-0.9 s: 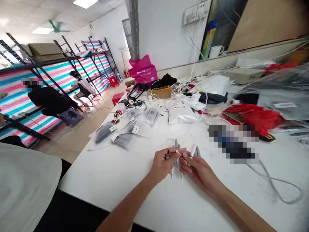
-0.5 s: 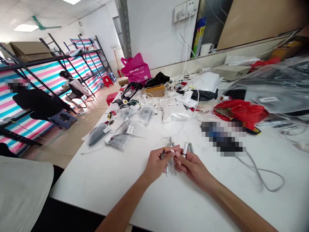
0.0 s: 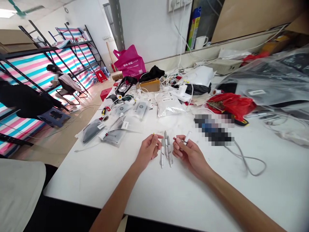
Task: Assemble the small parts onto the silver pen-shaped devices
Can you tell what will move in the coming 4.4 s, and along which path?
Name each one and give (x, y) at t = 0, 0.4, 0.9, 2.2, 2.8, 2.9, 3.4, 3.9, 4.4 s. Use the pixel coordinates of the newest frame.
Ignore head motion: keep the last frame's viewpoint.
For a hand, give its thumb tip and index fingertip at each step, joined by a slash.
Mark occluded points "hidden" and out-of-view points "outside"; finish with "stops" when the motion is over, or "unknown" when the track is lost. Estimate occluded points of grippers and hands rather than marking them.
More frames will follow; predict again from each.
white and silver pen body: (187, 138) (184, 139) (183, 139) (187, 130) (173, 147) (170, 151) (168, 155) (168, 149) (167, 155)
left hand: (157, 135)/(163, 139) (162, 142)/(167, 137) (163, 144)/(169, 140) (158, 137)/(161, 137) (161, 138)/(164, 143) (163, 139)/(166, 145) (163, 138)/(167, 146) (162, 137)/(165, 145) (164, 139)/(169, 146)
right hand: (178, 138)/(176, 140) (175, 140)/(172, 142) (173, 141)/(170, 144) (185, 135)/(182, 137) (171, 153)/(168, 147) (169, 156)/(164, 152) (169, 156)/(163, 152) (171, 155)/(165, 150) (169, 157)/(163, 152)

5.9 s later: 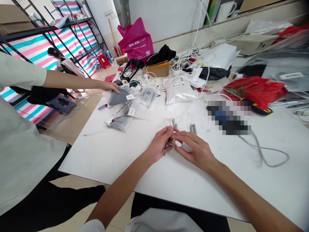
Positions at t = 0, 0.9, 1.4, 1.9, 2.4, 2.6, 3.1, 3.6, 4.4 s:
white and silver pen body: (177, 142) (181, 140) (177, 142) (187, 132) (192, 125) (192, 125) (184, 128) (184, 131) (178, 133)
gray pen grip section: hidden hidden hidden (168, 140) (170, 138) (170, 138) (172, 136) (166, 134) (167, 132)
left hand: (173, 125)/(179, 133) (173, 124)/(176, 131) (173, 125)/(178, 132) (175, 126)/(177, 132) (186, 137)/(188, 142) (186, 137)/(190, 141) (182, 135)/(185, 136) (178, 137)/(176, 130) (175, 136)/(173, 134)
right hand: (177, 144)/(171, 137) (181, 143)/(175, 138) (179, 145)/(174, 140) (185, 136)/(183, 130) (190, 126)/(191, 122) (190, 127)/(191, 120) (183, 131)/(186, 120) (181, 132)/(188, 128) (180, 133)/(181, 136)

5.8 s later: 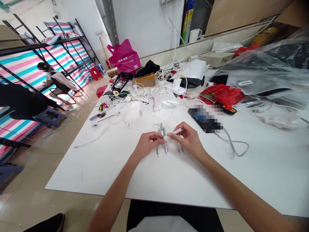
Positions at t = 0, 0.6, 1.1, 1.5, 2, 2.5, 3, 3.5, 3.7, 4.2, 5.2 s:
white and silver pen body: (174, 133) (164, 138) (164, 136) (159, 137) (159, 138) (162, 137) (158, 140) (149, 143) (143, 143) (147, 142) (173, 141)
gray pen grip section: (155, 139) (156, 141) (155, 133) (154, 133) (156, 132) (156, 131) (155, 131) (152, 132) (151, 131) (153, 133) (181, 131)
left hand: (167, 141)/(165, 140) (163, 141)/(164, 139) (161, 138)/(159, 129) (159, 134)/(158, 130) (159, 135)/(157, 127) (157, 133)/(156, 129) (153, 131)/(153, 127) (150, 128)/(153, 127) (149, 128)/(152, 126) (153, 130)/(156, 129) (163, 139)/(162, 134)
right hand: (168, 135)/(175, 133) (166, 138)/(166, 141) (168, 137)/(166, 137) (168, 137)/(165, 136) (169, 137)/(165, 135) (168, 137)/(165, 135) (164, 140)/(163, 140) (160, 152)/(157, 141) (159, 159)/(153, 148) (158, 159)/(154, 153) (184, 139)/(185, 137)

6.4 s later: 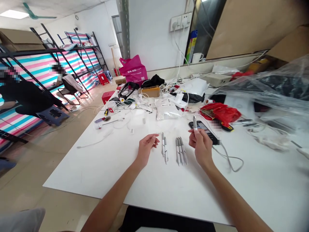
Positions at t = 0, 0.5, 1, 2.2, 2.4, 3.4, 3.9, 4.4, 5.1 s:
white and silver pen body: (196, 128) (164, 149) (168, 145) (170, 146) (168, 144) (175, 145) (174, 146) (173, 149) (173, 150)
gray pen grip section: (195, 121) (160, 144) (162, 140) (160, 140) (159, 140) (148, 133) (149, 133) (155, 136) (151, 133)
thin black pen refill: hidden hidden hidden hidden hidden (162, 138) (164, 140) (166, 144) (164, 141)
left hand: (155, 136)/(159, 136) (159, 141)/(164, 138) (164, 143)/(162, 135) (164, 142)/(160, 144) (163, 142)/(159, 143) (148, 133)/(149, 133) (153, 134)/(152, 134) (158, 138)/(159, 137) (153, 135)/(156, 132)
right hand: (196, 130)/(190, 134) (166, 147)/(166, 158) (168, 146)/(169, 153) (167, 147)/(170, 148) (167, 147)/(166, 146) (171, 145)/(169, 143) (170, 145)/(169, 145) (167, 147)/(166, 146) (167, 147)/(166, 147)

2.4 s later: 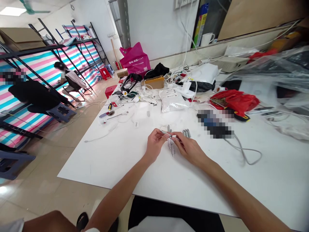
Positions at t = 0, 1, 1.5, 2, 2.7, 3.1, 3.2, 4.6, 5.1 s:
white and silver pen body: (175, 137) (183, 138) (182, 138) (181, 142) (181, 143) (186, 139) (187, 139) (184, 147) (184, 147)
gray pen grip section: (165, 133) (153, 126) (155, 126) (161, 129) (156, 126) (153, 124) (157, 126) (171, 142) (174, 140)
thin black pen refill: hidden (168, 131) (170, 132) (173, 136) (171, 134) (184, 135) (186, 134) (179, 145) hidden
left hand: (169, 134)/(165, 136) (153, 126)/(154, 126) (158, 127)/(158, 127) (164, 131)/(165, 130) (159, 128)/(161, 124) (153, 125)/(156, 122) (156, 126)/(162, 125) (164, 129)/(176, 131) (170, 136)/(178, 131)
right hand: (173, 140)/(173, 138) (178, 137)/(175, 135) (177, 138)/(176, 137) (174, 140)/(173, 138) (174, 140)/(172, 140) (178, 139)/(182, 141) (177, 138)/(181, 140) (174, 145)/(171, 142) (174, 144)/(173, 139)

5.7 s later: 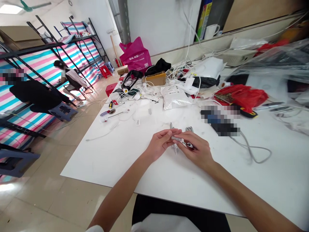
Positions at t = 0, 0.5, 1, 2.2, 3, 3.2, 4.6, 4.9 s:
white and silver pen body: (189, 145) (185, 148) (185, 147) (187, 142) (188, 137) (188, 139) (190, 134) (191, 133)
gray pen grip section: (177, 139) (175, 142) (175, 142) (175, 135) (162, 130) (165, 133) (164, 132) (159, 132)
thin black pen refill: hidden hidden hidden (181, 137) (179, 131) (178, 134) (168, 130) (161, 127)
left hand: (172, 132)/(179, 131) (173, 132)/(182, 131) (174, 133)/(182, 131) (174, 134)/(181, 131) (170, 131)/(170, 129) (172, 133)/(174, 131) (167, 132)/(170, 134) (168, 129)/(168, 127)
right hand: (178, 142)/(175, 137) (177, 145)/(173, 140) (177, 145)/(173, 141) (176, 139)/(174, 137) (181, 135)/(179, 134) (180, 137)/(177, 135) (185, 134)/(182, 132) (184, 132)/(187, 128)

